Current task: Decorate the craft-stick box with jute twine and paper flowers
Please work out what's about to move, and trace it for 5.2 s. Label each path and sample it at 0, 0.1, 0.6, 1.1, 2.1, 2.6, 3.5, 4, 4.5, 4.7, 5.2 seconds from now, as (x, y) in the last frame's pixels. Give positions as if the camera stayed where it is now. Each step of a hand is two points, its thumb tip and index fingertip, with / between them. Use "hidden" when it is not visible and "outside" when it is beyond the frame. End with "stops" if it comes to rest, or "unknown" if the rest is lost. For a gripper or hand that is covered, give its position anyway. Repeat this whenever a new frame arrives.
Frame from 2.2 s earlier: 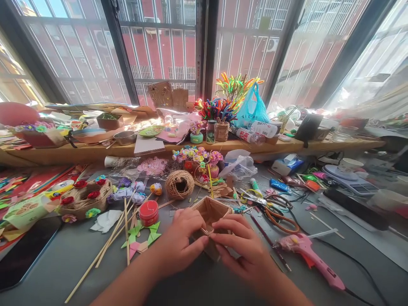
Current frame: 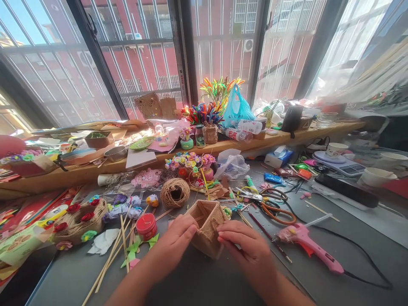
twine-covered craft-stick box: (206, 227) (206, 227) (215, 235) (215, 235) (217, 231) (210, 225) (207, 222) stops
left hand: (196, 224)/(194, 240) (194, 224)/(198, 236) (184, 222)/(189, 224) (178, 247)/(169, 268) (219, 259)/(217, 257) (210, 233)/(201, 231) (211, 235)/(201, 241) (179, 222)/(183, 221) (207, 248)/(209, 235) (204, 243)/(209, 235) (206, 249)/(208, 232)
right hand: (222, 238)/(217, 239) (225, 235)/(222, 239) (242, 227)/(238, 243) (242, 262)/(237, 239) (228, 262)/(227, 260) (236, 241)/(229, 243) (228, 243)/(227, 255) (227, 250)/(234, 269) (223, 253)/(220, 255) (216, 245)/(212, 246) unknown

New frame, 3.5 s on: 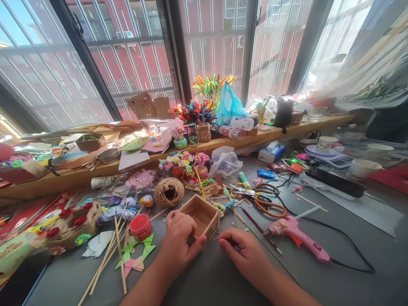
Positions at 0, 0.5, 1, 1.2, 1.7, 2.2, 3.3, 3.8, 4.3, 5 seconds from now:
twine-covered craft-stick box: (199, 220) (198, 222) (198, 221) (199, 221) (199, 221) (191, 229) (170, 250) (180, 258) (179, 255) (185, 251)
left hand: (202, 233)/(193, 239) (170, 221)/(175, 220) (199, 246)/(201, 233) (196, 241)/(201, 233) (199, 247)/(201, 230) (183, 238)/(175, 236) (149, 254)/(149, 243) (169, 259)/(156, 255) (172, 266)/(154, 260) (191, 268)/(178, 281)
right hand: (219, 239)/(219, 251) (218, 246)/(226, 264) (215, 250)/(212, 251) (208, 242)/(204, 243) unknown

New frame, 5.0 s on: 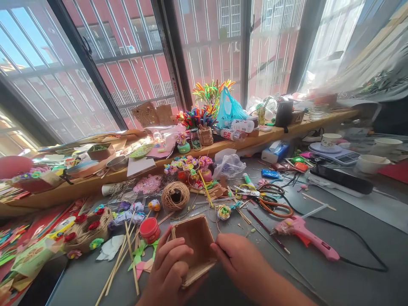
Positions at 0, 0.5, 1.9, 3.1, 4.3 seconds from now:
twine-covered craft-stick box: (193, 251) (195, 252) (195, 246) (197, 236) (196, 230)
left hand: (200, 267)/(188, 279) (201, 270)/(189, 278) (194, 278)/(175, 216) (175, 223)/(194, 221) (195, 238)/(175, 216)
right hand: (212, 243)/(223, 260) (237, 209)/(237, 213) (204, 224)/(213, 221) (209, 230)/(207, 210) (212, 231)/(213, 239)

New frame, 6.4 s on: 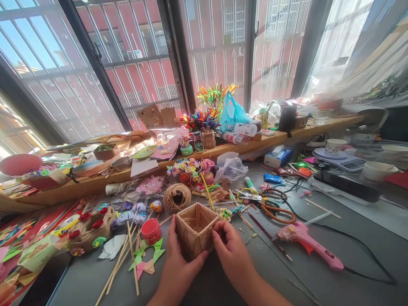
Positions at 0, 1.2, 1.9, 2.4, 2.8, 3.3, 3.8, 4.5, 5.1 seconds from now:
pink hot glue gun: (303, 238) hidden (232, 224) (229, 224) (230, 224) (229, 226) (230, 229) (264, 224) (263, 225)
left hand: (202, 246)/(174, 217) (195, 228)/(191, 205) (190, 227)/(190, 206) (189, 229)/(190, 207) (189, 228)/(190, 207) (190, 227)/(190, 207) (190, 228)/(190, 207) (192, 217)/(190, 208) (179, 204)/(187, 206)

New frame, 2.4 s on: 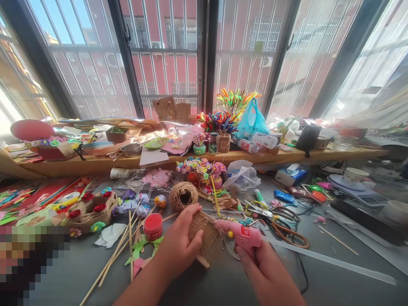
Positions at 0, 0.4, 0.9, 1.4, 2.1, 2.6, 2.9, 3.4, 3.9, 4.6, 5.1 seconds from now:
twine-covered craft-stick box: (203, 239) (203, 239) (203, 239) (203, 240) (205, 239) (202, 239) (204, 234) (214, 230) (213, 225) (207, 225) (207, 225)
pink hot glue gun: (245, 236) (246, 236) (246, 239) (246, 243) (284, 245) (285, 246) (275, 251) (275, 248) (272, 249) (276, 251) (303, 252)
left hand: (197, 232)/(201, 209) (198, 231)/(201, 209) (198, 231)/(200, 208) (198, 231)/(200, 208) (203, 220)/(200, 210) (192, 203)/(197, 207) (201, 209)/(201, 204) (225, 234)/(228, 214) (217, 228)/(224, 222) (165, 187)/(167, 197) (165, 200)/(158, 200)
right hand: (239, 245)/(234, 239) (238, 246)/(234, 236) (237, 247)/(231, 233) (240, 254)/(235, 242) (283, 247)/(267, 230) (285, 247)/(270, 245) (271, 251)/(258, 250) (266, 248)/(253, 246) (263, 250)/(250, 245) (267, 250)/(254, 250) (288, 251)/(277, 246)

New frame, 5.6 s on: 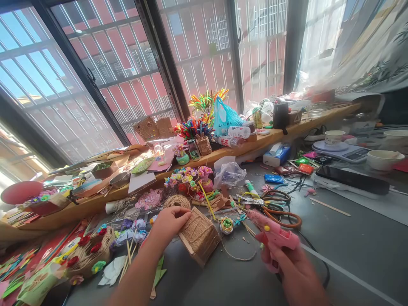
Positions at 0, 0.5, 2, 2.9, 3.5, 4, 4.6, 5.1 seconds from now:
twine-covered craft-stick box: (200, 236) (205, 245) (207, 247) (205, 246) stops
pink hot glue gun: (276, 237) (237, 228) hidden (228, 225) (251, 225) (252, 226) (265, 222) (272, 219)
left hand: (191, 214)/(192, 215) (193, 221)/(199, 220) (193, 229)/(194, 221) (192, 230)/(193, 222) (197, 233)/(201, 219) (172, 218)/(168, 215) (110, 225)/(107, 233) (169, 229)/(167, 216)
right hand: (268, 239)/(259, 239) (233, 238)/(231, 235) unknown

